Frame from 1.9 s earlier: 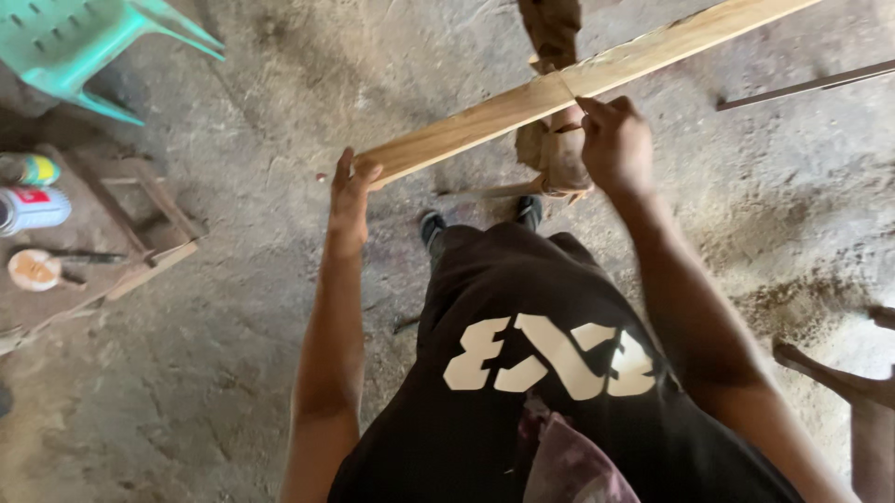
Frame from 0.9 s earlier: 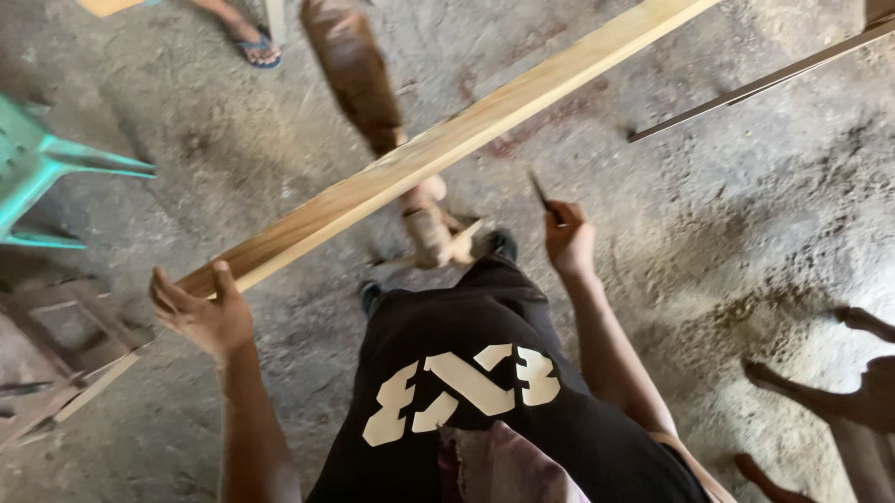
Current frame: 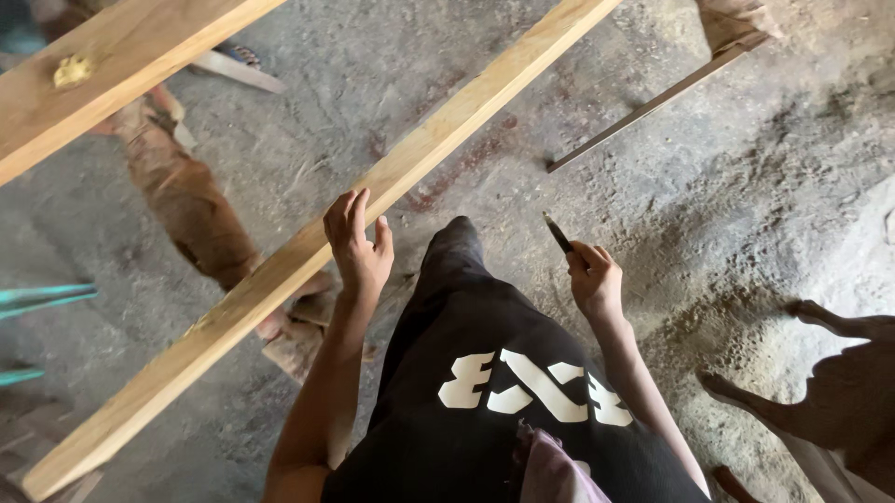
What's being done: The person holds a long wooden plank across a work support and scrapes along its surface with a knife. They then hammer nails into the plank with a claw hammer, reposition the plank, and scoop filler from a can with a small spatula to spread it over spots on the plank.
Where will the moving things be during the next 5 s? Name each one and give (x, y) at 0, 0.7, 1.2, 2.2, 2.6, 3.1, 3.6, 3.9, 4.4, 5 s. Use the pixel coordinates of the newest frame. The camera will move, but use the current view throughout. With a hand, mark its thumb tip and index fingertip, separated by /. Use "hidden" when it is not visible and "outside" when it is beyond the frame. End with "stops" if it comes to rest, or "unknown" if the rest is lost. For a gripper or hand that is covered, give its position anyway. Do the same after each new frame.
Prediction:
knife with black handle: (561, 238) (586, 56) (802, 16) outside outside outside outside outside outside outside
left hand: (380, 218)/(364, 190) (452, 86)/(437, 47) outside outside outside outside outside outside outside outside
right hand: (572, 254)/(571, 245) (600, 61)/(603, 73) (787, 16)/(797, 16) outside outside outside outside outside outside outside

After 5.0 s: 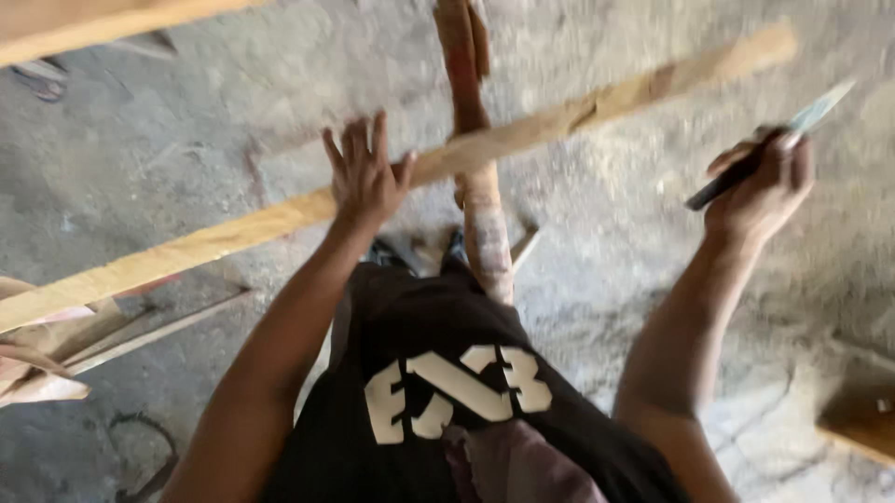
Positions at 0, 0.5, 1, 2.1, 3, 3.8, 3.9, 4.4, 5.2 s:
knife with black handle: (766, 147) (548, 177) (543, 189) (411, 229) (266, 268) (2, 257) outside hidden hidden
left hand: (412, 153)/(377, 111) (411, 149)/(376, 106) (387, 153)/(372, 123) (256, 312)/(261, 327) (197, 389)/(210, 392) (97, 500)/(94, 497) outside outside outside
right hand: (788, 147)/(746, 148) (585, 172)/(574, 167) (552, 201)/(546, 200) (421, 240)/(421, 236) (293, 276)/(283, 266) (26, 251)/outside (24, 264)/outside outside outside

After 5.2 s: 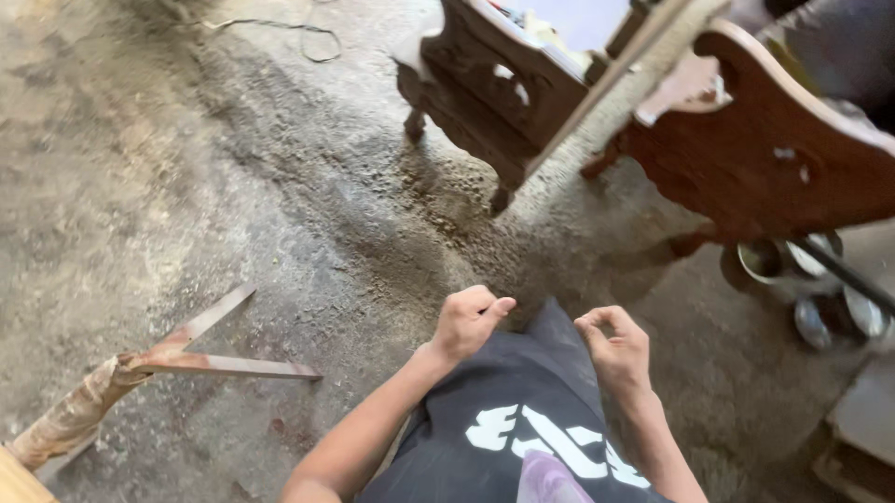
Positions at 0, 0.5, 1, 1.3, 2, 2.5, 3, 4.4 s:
left hand: (508, 303)/(498, 307) (439, 124)/(439, 124) outside outside outside outside outside outside
right hand: (583, 320)/(587, 319) (510, 106)/(511, 105) (468, 9)/(471, 16) (482, 36)/(482, 60) (494, 40)/(492, 62) outside outside outside

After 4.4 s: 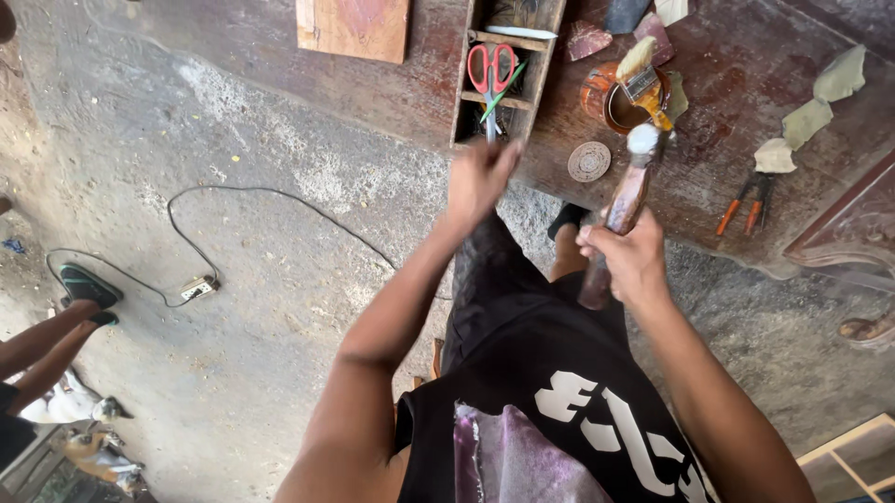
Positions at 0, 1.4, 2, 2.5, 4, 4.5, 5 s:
claw hammer with wooden handle: (624, 207) (616, 246) (604, 249) (598, 263) (612, 270) (609, 268) (644, 304)
small nails: hidden hidden hidden hidden hidden (473, 135) (655, 210)
right hand: (585, 232)/(601, 217) (596, 262)/(616, 248) (585, 268)/(604, 250) (579, 279)/(602, 262) (601, 291)/(622, 279) (600, 290)/(620, 276) (658, 346)/(680, 349)

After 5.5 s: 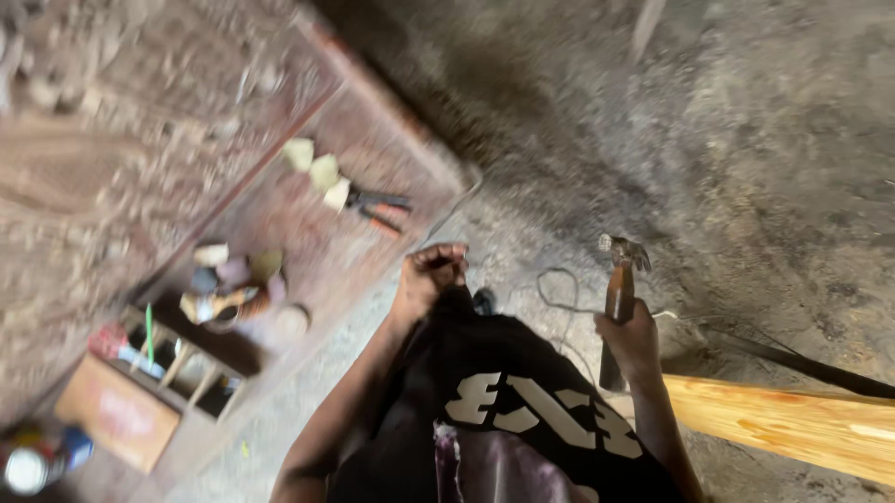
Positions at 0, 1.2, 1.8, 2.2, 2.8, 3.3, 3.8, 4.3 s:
claw hammer with wooden handle: (618, 300) (830, 86) outside outside outside outside outside outside
small nails: (450, 257) outside outside outside outside outside stops
left hand: (452, 268)/(460, 254) outside outside outside outside outside stops
right hand: (595, 313)/(609, 307) (813, 96)/(802, 114) outside outside outside outside outside outside

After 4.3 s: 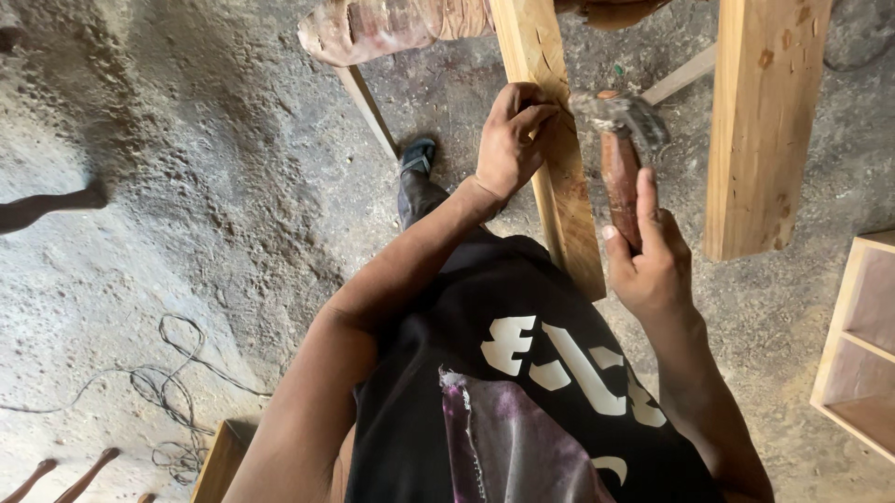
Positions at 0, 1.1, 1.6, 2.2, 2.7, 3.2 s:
claw hammer with wooden handle: (621, 177) (630, 172) (601, 173) (644, 161) (637, 166) (634, 171)
left hand: (551, 125)/(555, 109) (529, 55)/(511, 25) unknown
right hand: (606, 230)/(644, 171) (617, 223)/(661, 162) (598, 225)/(629, 163) (633, 214)/(677, 143) (627, 220)/(667, 150) (617, 223)/(656, 163)

